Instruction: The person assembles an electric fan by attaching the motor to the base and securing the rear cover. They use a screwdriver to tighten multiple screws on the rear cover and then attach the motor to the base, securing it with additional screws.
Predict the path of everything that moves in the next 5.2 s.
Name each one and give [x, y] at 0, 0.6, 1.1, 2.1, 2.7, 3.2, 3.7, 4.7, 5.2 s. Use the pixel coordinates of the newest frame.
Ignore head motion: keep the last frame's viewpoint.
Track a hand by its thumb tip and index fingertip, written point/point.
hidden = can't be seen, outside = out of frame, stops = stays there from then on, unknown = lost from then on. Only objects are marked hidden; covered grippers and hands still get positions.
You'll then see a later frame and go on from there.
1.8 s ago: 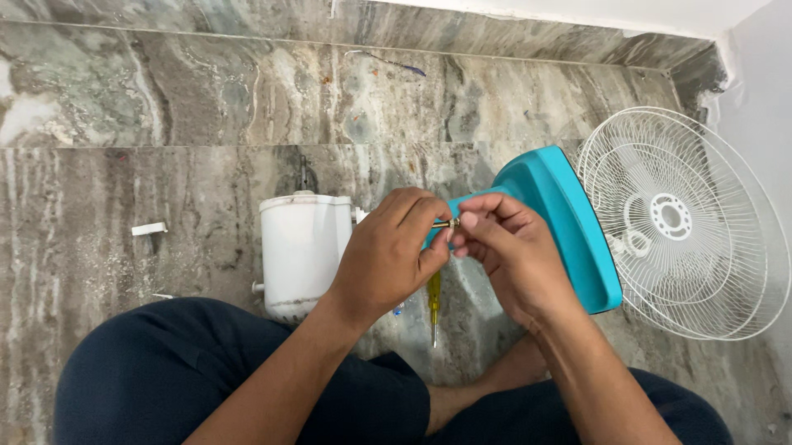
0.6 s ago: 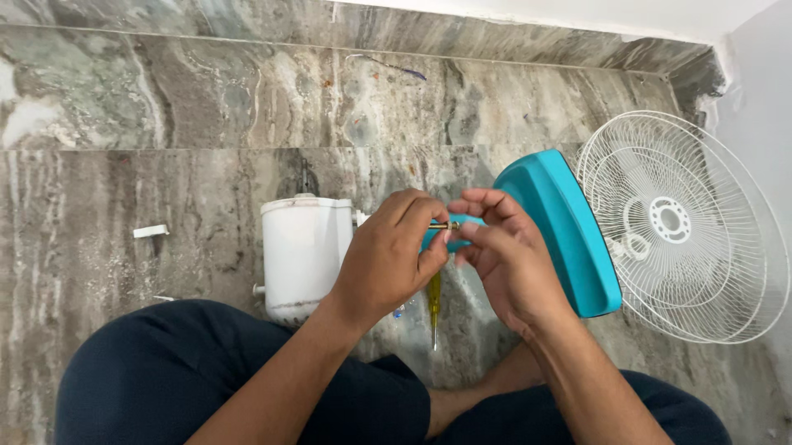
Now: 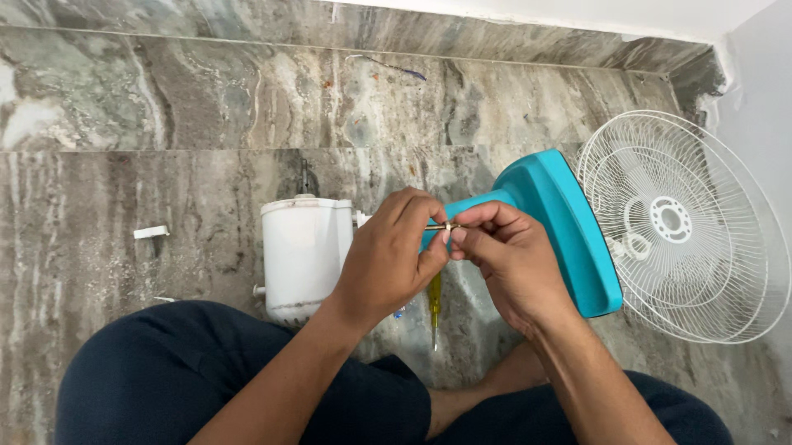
brass bolt with nut: [442, 227] [443, 230] [441, 228] [436, 218] [433, 221] [423, 220] [432, 219] [426, 220] [425, 221]
left hand: [444, 237]/[435, 220] [445, 217]/[434, 223] [439, 210]/[437, 215] [412, 210]/[408, 198] [427, 225]/[425, 203] [421, 221]/[425, 221] [420, 220]/[417, 203] [419, 208]/[410, 219] [430, 220]/[425, 196]

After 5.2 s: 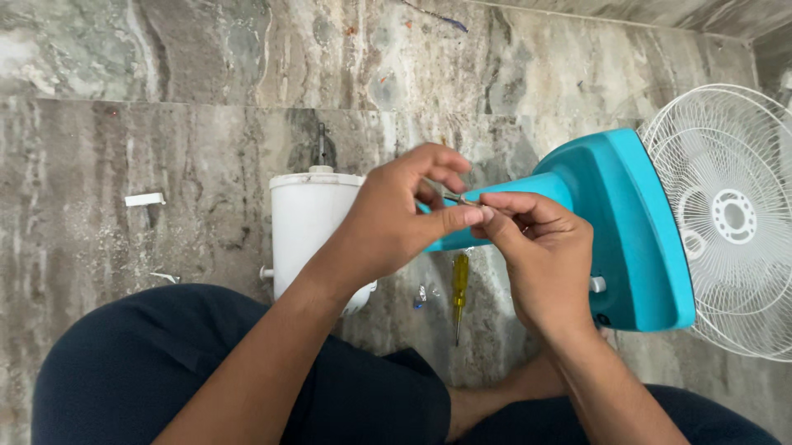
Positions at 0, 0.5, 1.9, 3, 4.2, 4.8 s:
brass bolt with nut: [464, 201] [473, 205] [481, 201] [478, 197] stops
right hand: [485, 212]/[482, 200] [491, 211]/[487, 200] [501, 208]/[495, 199] [501, 205]/[496, 196] [505, 202]/[500, 193] [504, 201]/[501, 191]

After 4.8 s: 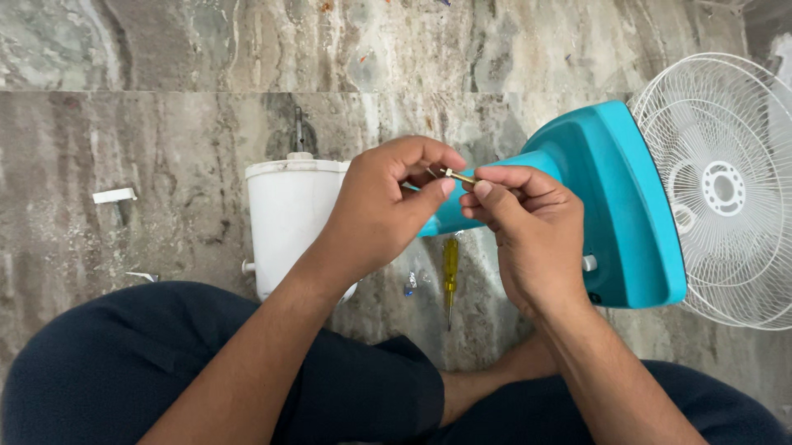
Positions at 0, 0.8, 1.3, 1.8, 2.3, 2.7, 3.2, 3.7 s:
brass bolt with nut: [460, 178] [441, 193] [429, 201] [455, 182] [424, 193] [438, 186] [441, 178] [422, 193]
left hand: [452, 183]/[461, 162] [432, 162]/[417, 214] [421, 183]/[409, 218] [437, 170]/[445, 171] [413, 167]/[407, 216] [413, 150]/[427, 168] [427, 156]/[429, 192] [416, 167]/[400, 210]
right hand: [484, 184]/[480, 174] [458, 205]/[458, 191] [450, 218]/[445, 205] [467, 193]/[466, 178] [447, 215]/[439, 201] [462, 200]/[459, 186] [462, 193]/[459, 181] [451, 208]/[438, 199]

